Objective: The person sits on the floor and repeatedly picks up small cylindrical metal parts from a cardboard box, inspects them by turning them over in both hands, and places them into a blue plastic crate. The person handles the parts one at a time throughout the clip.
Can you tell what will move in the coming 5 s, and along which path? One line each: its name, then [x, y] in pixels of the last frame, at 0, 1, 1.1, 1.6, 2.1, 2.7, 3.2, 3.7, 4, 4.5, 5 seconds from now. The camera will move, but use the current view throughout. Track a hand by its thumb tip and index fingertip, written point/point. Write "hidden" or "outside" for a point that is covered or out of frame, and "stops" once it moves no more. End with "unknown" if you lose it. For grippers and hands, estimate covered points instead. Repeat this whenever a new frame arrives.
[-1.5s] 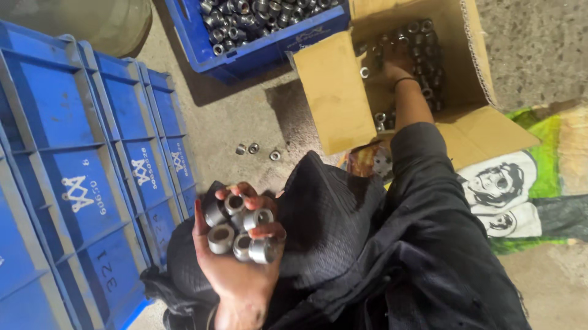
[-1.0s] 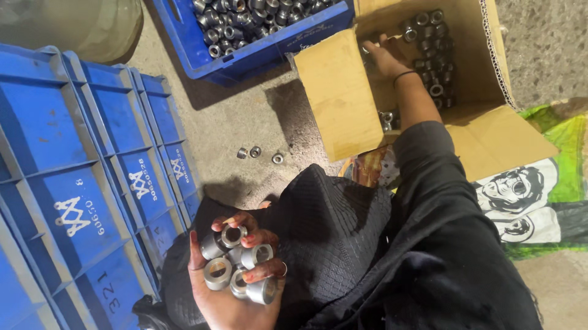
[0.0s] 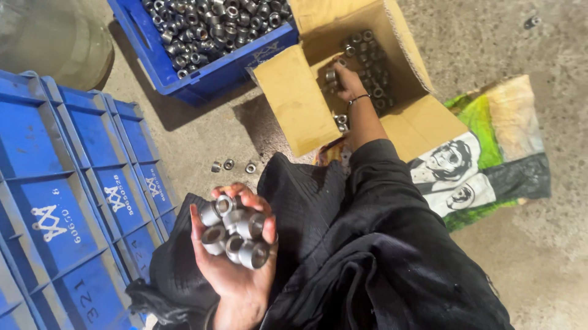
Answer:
handful of cylindrical metal parts: [233, 231] [220, 259] [221, 258] [236, 255] [259, 224] [241, 225] stops
cylindrical metal part: [332, 77] hidden hidden hidden [303, 236] [306, 182] [300, 221] [303, 233] [303, 226] [302, 236] [316, 236]
left hand: [192, 212]/[215, 199] [186, 245]/[202, 227] [191, 240]/[206, 221] [208, 225]/[227, 195] [207, 225]/[226, 208] [189, 231]/[207, 216] [191, 230]/[208, 213] [185, 234]/[202, 221] [186, 235]/[204, 221] [188, 230]/[207, 221] [191, 232]/[208, 223]
right hand: [329, 60]/[326, 61] [216, 303]/[226, 276] [215, 295]/[224, 272] [211, 286]/[222, 272] [277, 207]/[274, 199] [310, 201]/[304, 164] [304, 241]/[306, 212] [292, 247]/[292, 234] [289, 238]/[287, 224] [292, 248]/[292, 240] [295, 243]/[296, 231]

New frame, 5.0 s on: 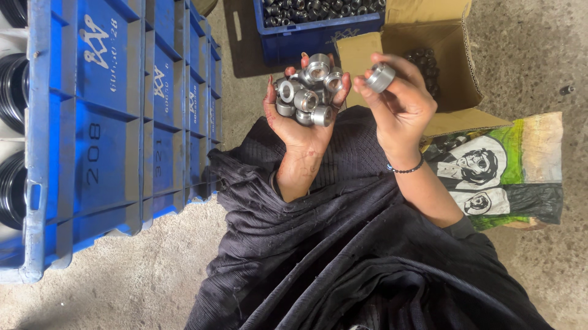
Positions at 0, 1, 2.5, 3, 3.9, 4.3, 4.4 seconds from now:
cylindrical metal part: [380, 78] [384, 88] [369, 123] [371, 123] [376, 118] [377, 116] hidden
cylindrical metal part: hidden hidden [342, 108] [351, 105] [365, 104] [376, 93] [381, 93]
left hand: [270, 84]/[290, 74] [269, 84]/[289, 76] [266, 89]/[284, 78] [267, 90]/[285, 78] [270, 84]/[290, 76] [277, 83]/[298, 78] [282, 83]/[304, 78]
right hand: [362, 85]/[366, 72] [362, 100]/[377, 87] [333, 123]/[336, 108] [338, 121]/[339, 102] [373, 102]/[370, 99] [373, 85]/[364, 66] [356, 94]/[365, 65]

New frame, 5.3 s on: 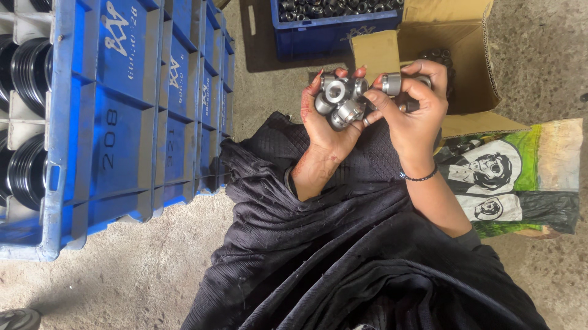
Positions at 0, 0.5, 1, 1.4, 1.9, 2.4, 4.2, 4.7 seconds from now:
handful of cylindrical metal parts: [341, 100] [346, 103] [342, 99] [344, 100] [346, 101] [346, 99] [329, 80] [316, 87]
cylindrical metal part: [391, 84] [397, 86] [390, 82] [393, 79] [399, 78] [427, 72] hidden hidden
left hand: [314, 79]/[341, 77] [319, 79]/[346, 78] [313, 79]/[339, 76] [316, 77]/[344, 76] [315, 76]/[345, 75] [316, 77]/[343, 76] [294, 67]/[315, 60] [284, 74]/[305, 68]
right hand: [368, 92]/[378, 84] [385, 83]/[387, 87] [377, 91]/[380, 82] [377, 93]/[384, 82] [383, 92]/[390, 77] [424, 80]/[416, 84] [354, 29]/[348, 21] [344, 112]/[351, 94]

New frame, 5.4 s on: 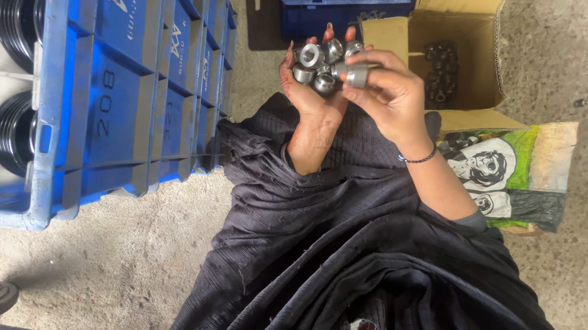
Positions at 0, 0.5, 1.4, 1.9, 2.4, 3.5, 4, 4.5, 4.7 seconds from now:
handful of cylindrical metal parts: [323, 66] [332, 68] [333, 69] [336, 67] [338, 68] stops
cylindrical metal part: [357, 75] [395, 54] [399, 57] [410, 47] [421, 62] [415, 72] [412, 71] stops
cylindrical metal part: hidden [359, 56] [360, 59] [366, 54] [371, 54] [389, 62] [387, 58] stops
left hand: [287, 47]/[311, 40] [293, 54]/[318, 43] [297, 53]/[320, 45] [298, 49]/[323, 43] [302, 46]/[324, 46] [312, 48]/[338, 46] [306, 43]/[337, 41] [308, 46]/[338, 43] [309, 48]/[339, 44]
right hand: [347, 92]/[347, 74] [376, 68]/[378, 48] [379, 68]/[382, 50] [402, 54]/[398, 45] [427, 40]/[425, 32] [379, 63]/[392, 63] [373, 72]/[388, 64] [378, 72]/[385, 62] [379, 70]/[387, 62]

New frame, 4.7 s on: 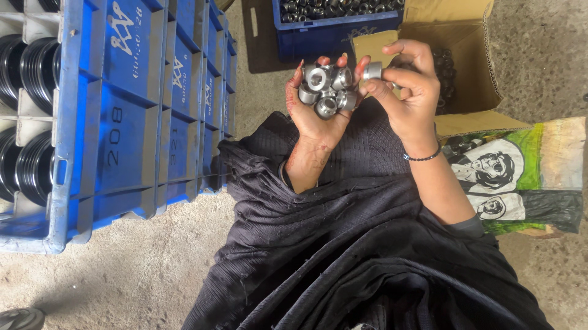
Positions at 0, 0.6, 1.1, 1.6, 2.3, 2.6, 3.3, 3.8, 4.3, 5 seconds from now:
cylindrical metal part: [391, 84] [393, 84] [399, 83] [409, 89] [408, 91] [404, 92] [395, 95] [389, 96] [401, 93] hidden
cylindrical metal part: [372, 72] [377, 67] [381, 65] [393, 69] [404, 73] hidden hidden hidden hidden hidden
cylindrical metal part: hidden hidden hidden [345, 99] [345, 96] [341, 91] [353, 85] [363, 80] [376, 74] [380, 76]
cylindrical metal part: hidden hidden hidden hidden hidden [335, 75] [339, 76] [344, 83] [350, 86] [354, 92]
left hand: [297, 70]/[324, 65] [299, 69]/[328, 65] [302, 70]/[329, 67] [296, 69]/[321, 66] [295, 70]/[320, 66] [288, 73]/[313, 67] [290, 69]/[316, 64] [295, 67]/[324, 63] [301, 67]/[331, 64] [306, 70]/[338, 68]
right hand: [362, 85]/[369, 77] [363, 84]/[370, 74] [367, 81]/[373, 70] [385, 84]/[390, 71] [410, 62]/[401, 62] [343, 107]/[343, 94] [346, 99]/[360, 88] [351, 95]/[363, 82] [361, 90]/[369, 75] [365, 90]/[373, 78]

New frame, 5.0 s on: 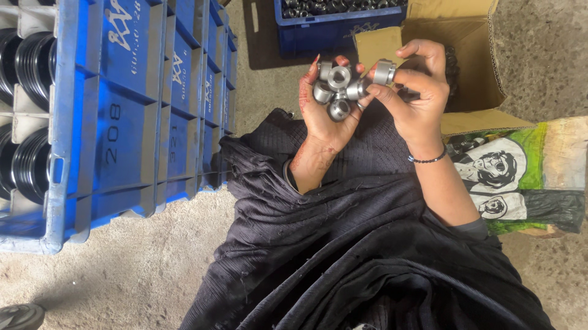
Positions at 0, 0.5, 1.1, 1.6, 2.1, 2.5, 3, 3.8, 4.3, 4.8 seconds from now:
handful of cylindrical metal parts: [337, 88] [337, 87] [334, 84] [334, 84] [326, 83] [324, 85] [331, 86] stops
cylindrical metal part: hidden hidden [405, 87] [424, 87] [403, 92] [386, 96] [408, 88] [405, 93] stops
cylindrical metal part: [384, 72] [379, 74] [378, 72] [419, 65] [393, 64] [388, 70] [420, 60] [412, 64] [411, 65] [408, 68]
cylindrical metal part: [357, 88] [356, 88] [354, 85] [354, 86] [348, 82] [353, 88] [382, 68] [383, 77] [383, 78] [380, 82]
left hand: [308, 66]/[341, 64] [308, 64]/[340, 64] [304, 59]/[335, 62] [305, 59]/[336, 62] [296, 61]/[325, 60] [299, 62]/[330, 64] [307, 66]/[336, 64] [308, 61]/[338, 64] stops
right hand: [368, 86]/[376, 74] [366, 87]/[374, 74] [365, 89]/[373, 76] [446, 50]/[429, 56] [373, 86]/[371, 80] [348, 99]/[359, 89] [369, 84]/[384, 79] [367, 91]/[376, 77] [365, 94]/[374, 77] [362, 98]/[373, 83]

